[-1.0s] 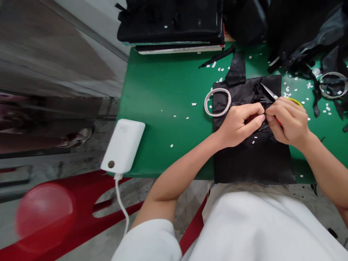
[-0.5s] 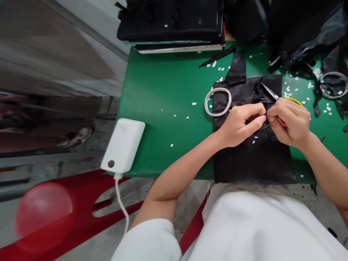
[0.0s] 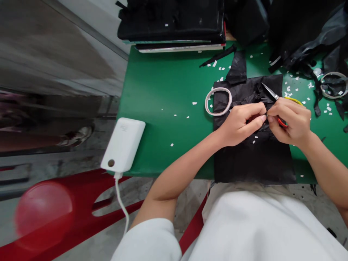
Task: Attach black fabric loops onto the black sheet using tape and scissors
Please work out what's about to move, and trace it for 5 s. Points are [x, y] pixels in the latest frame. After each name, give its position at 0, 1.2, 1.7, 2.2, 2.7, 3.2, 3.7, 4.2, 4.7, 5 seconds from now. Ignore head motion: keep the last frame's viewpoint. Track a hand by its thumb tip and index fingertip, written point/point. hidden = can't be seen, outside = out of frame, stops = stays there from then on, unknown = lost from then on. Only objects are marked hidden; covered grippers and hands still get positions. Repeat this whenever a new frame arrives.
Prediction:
small black fabric strip: [266, 114] [267, 112] [267, 112] [267, 113] [267, 113] [269, 112] [266, 106] [259, 101] [258, 102] [258, 104]
left hand: [267, 117]/[258, 126] [268, 116]/[258, 124] [268, 117]/[258, 124] [268, 117]/[259, 125] [267, 117]/[258, 124] [270, 116]/[263, 123] [269, 110]/[264, 116] [269, 106]/[257, 108] [270, 104]/[254, 106] [268, 100]/[256, 105]
right hand: [268, 116]/[269, 123] [270, 113]/[269, 121] [269, 115]/[269, 122] [269, 115]/[269, 123] [269, 115]/[269, 123] [273, 113]/[273, 121] [282, 98]/[284, 103] [286, 99]/[283, 106] [258, 121]/[260, 122] [255, 125]/[259, 129]

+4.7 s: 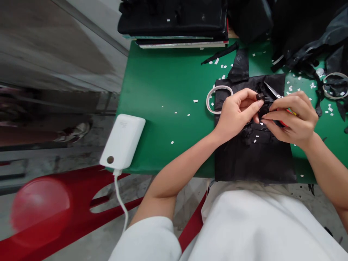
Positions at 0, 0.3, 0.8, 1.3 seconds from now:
small black fabric strip: [262, 101] [261, 103] [268, 106] [271, 105]
left hand: [274, 103]/[257, 105] [272, 99]/[259, 104] [274, 108]/[270, 107] [271, 109]/[273, 107]
right hand: [260, 120]/[262, 121] [258, 124]/[262, 128] [268, 108]/[271, 112] [270, 106]/[280, 113]

